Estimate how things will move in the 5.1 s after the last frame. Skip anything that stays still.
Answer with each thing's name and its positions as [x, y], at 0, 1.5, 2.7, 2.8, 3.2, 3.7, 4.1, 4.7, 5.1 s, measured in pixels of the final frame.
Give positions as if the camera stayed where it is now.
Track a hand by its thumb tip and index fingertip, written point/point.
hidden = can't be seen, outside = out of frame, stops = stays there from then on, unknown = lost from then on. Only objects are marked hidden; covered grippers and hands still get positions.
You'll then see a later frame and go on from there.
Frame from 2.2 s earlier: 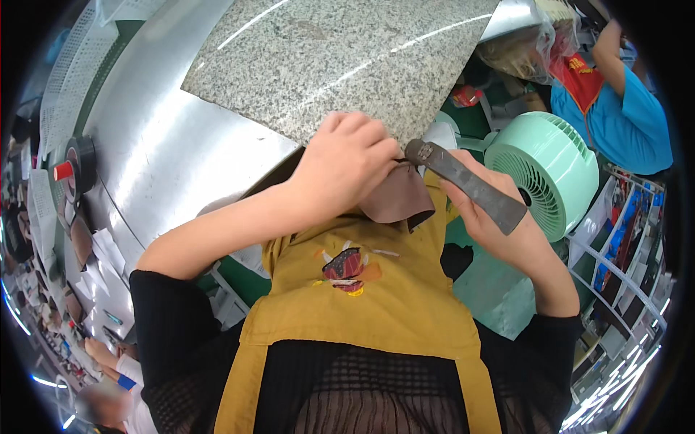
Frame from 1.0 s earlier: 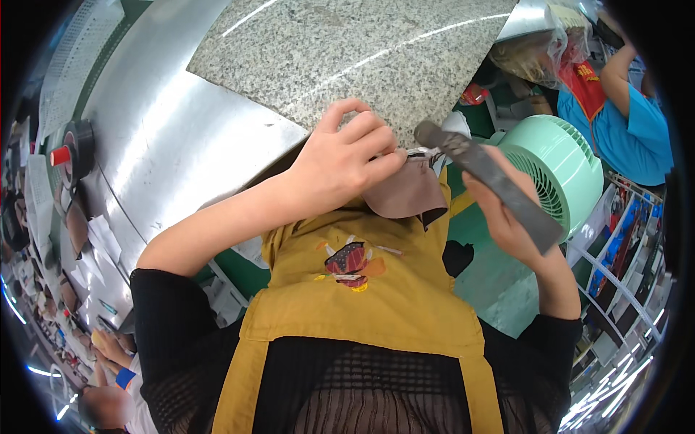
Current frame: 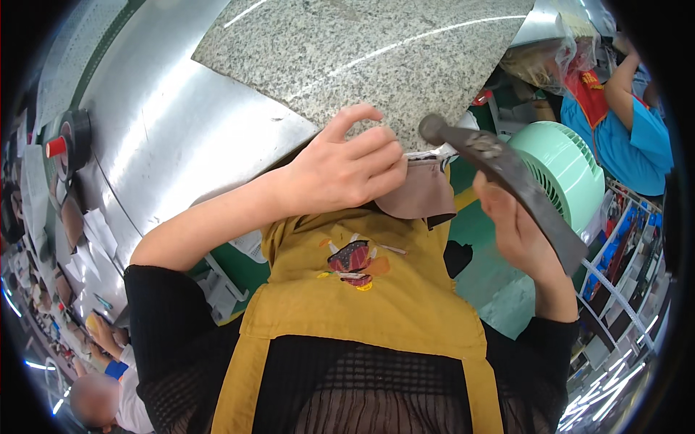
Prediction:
dark metal cobbler's hammer: [502, 168] [452, 180] [491, 164] [481, 171] [472, 175] [499, 142] [477, 164] [460, 179] [464, 161]
left hand: [380, 165]/[395, 159] [372, 164]/[382, 161] [395, 158]/[399, 155] [394, 160]/[398, 158] [393, 157]/[396, 153] [383, 167]/[395, 161] [377, 162]/[388, 158] [381, 162]/[382, 157] [386, 162]/[382, 157]
right hand: [469, 194]/[462, 157] [454, 196]/[440, 169] [473, 186]/[469, 165] [472, 186]/[467, 166] [462, 189]/[455, 166] [476, 183]/[467, 169] [462, 185]/[456, 168] [449, 194]/[443, 175] [455, 179]/[450, 175]

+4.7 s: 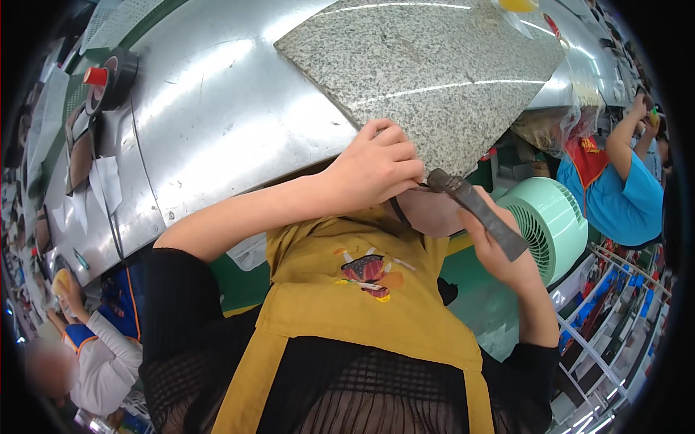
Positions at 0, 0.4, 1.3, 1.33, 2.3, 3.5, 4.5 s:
dark metal cobbler's hammer: [475, 205] [480, 191] [513, 189] [520, 184] [465, 217] [489, 201] [476, 201]
left hand: [408, 183]/[412, 178] [413, 184]/[412, 179] [421, 185]/[429, 183] [421, 184]/[429, 183] [405, 188]/[418, 181] [411, 187]/[427, 181] [404, 184]/[418, 181]
right hand: [464, 216]/[461, 200] [472, 203]/[466, 201] [495, 204]/[491, 201] [493, 203]/[491, 202] [460, 220]/[457, 200] [475, 214]/[468, 192] [474, 209]/[469, 189]

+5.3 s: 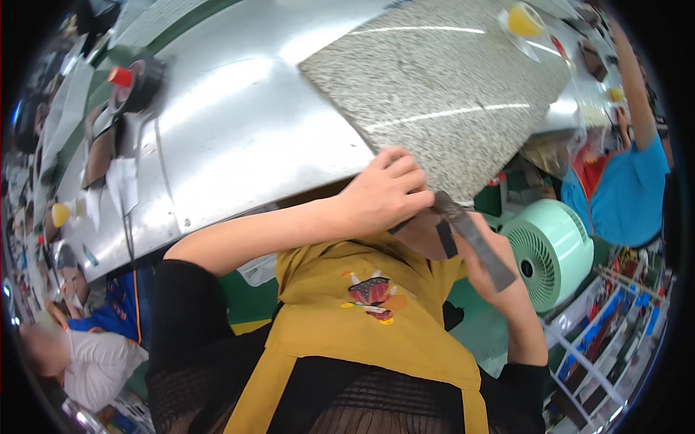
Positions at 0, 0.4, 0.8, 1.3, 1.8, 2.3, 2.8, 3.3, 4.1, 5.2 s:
dark metal cobbler's hammer: [467, 230] [517, 216] [505, 218] [483, 233] [479, 231] [494, 216] [507, 219] [482, 226] [478, 224] [516, 215]
left hand: [414, 205]/[420, 201] [448, 205]/[444, 199] [427, 198]/[438, 192] [421, 203]/[440, 197] [412, 202]/[428, 195] [421, 199]/[425, 196] [427, 200]/[431, 195] [415, 201]/[425, 196] [416, 199]/[423, 192] [433, 207]/[442, 200]
right hand: [461, 241]/[457, 217] [503, 229]/[494, 238] [489, 227]/[486, 209] [475, 238]/[470, 218] [471, 241]/[468, 213] [481, 228]/[477, 214] [489, 231]/[486, 211] [477, 235]/[477, 214] [467, 233]/[462, 214] [503, 222]/[499, 209]

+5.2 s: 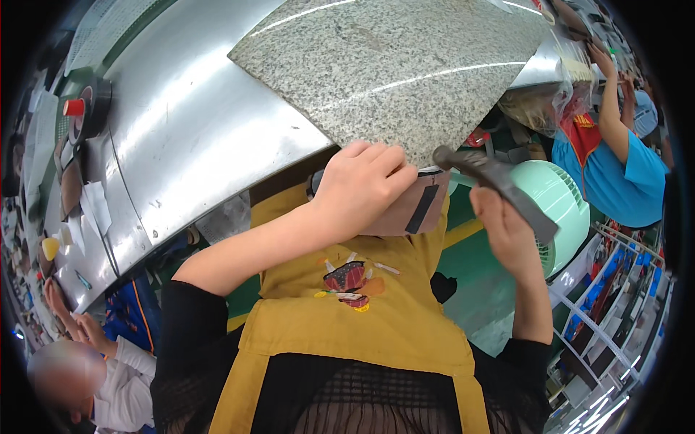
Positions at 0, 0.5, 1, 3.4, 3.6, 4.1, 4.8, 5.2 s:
dark metal cobbler's hammer: [494, 181] [486, 179] [474, 196] [450, 193] [446, 194] [445, 201] [488, 190] [476, 195]
brown leather shoe upper with black strips: [407, 207] [411, 204] [409, 210] [383, 213] [373, 215] [372, 226] [393, 227] [388, 216]
left hand: [396, 180]/[404, 172] [394, 183]/[409, 171] [383, 187]/[400, 178] [354, 186]/[360, 176] [349, 198]/[348, 193] [359, 199]/[364, 197] [400, 186]/[393, 183] [389, 183]/[398, 176]
right hand: [479, 190]/[473, 175] [466, 200]/[460, 174] [452, 206]/[449, 183] [439, 203]/[436, 189] [438, 207]/[433, 185] [439, 209]/[434, 194] [469, 207]/[464, 187] [458, 204]/[455, 185]

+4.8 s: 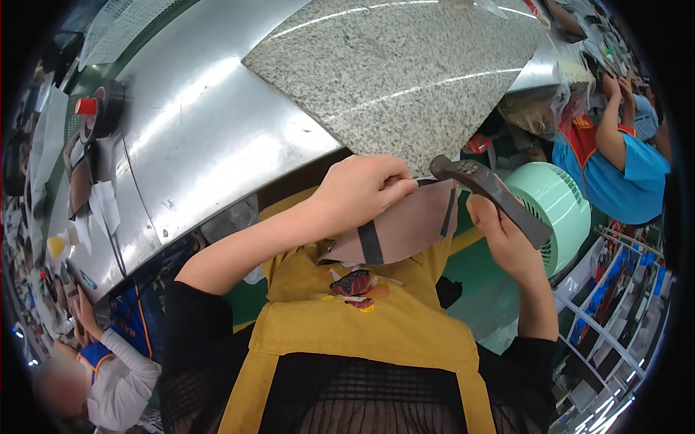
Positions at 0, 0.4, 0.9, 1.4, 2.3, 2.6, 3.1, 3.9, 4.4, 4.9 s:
dark metal cobbler's hammer: [488, 188] [477, 192] [483, 182] [471, 188] [445, 211] [471, 198] [449, 181] [427, 103] [465, 73] [465, 73]
brown leather shoe upper with black strips: [399, 227] [393, 216] [391, 217] [387, 217] [384, 219] [388, 216] [385, 212] [379, 236] [375, 259] [375, 245]
left hand: [404, 187]/[398, 184] [394, 184]/[402, 178] [386, 184]/[405, 180] [385, 187]/[405, 181] [377, 184]/[390, 179] [374, 188]/[388, 182] [378, 190]/[385, 179] [398, 214]/[393, 202] [377, 227]/[376, 218] [372, 224]/[371, 224]
right hand: [471, 205]/[465, 186] [460, 202]/[457, 184] [462, 198]/[456, 177] [453, 204]/[452, 183] [438, 224]/[432, 191] [443, 220]/[440, 182] [433, 197]/[430, 175] [434, 153]/[422, 132] [399, 236]/[396, 219] [421, 230]/[415, 221]

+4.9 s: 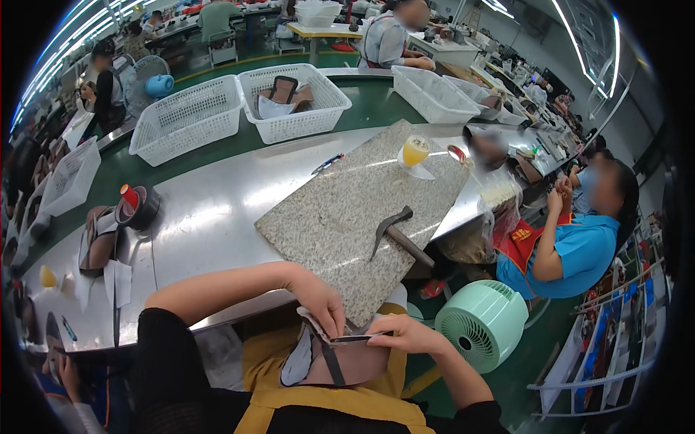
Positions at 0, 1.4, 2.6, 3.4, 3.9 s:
dark metal cobbler's hammer: [396, 234] [396, 234] [422, 293] [416, 301] [407, 307]
brown leather shoe upper with black strips: [338, 357] [346, 341] stops
left hand: [334, 340]/[334, 343] [357, 312]/[358, 309] [354, 320]/[369, 309] [353, 321]/[365, 311] [350, 320]/[360, 313]
right hand: [371, 344]/[366, 340] [380, 309]/[386, 303] [417, 302]/[412, 298] [402, 320]/[396, 300] [400, 319]/[392, 303]

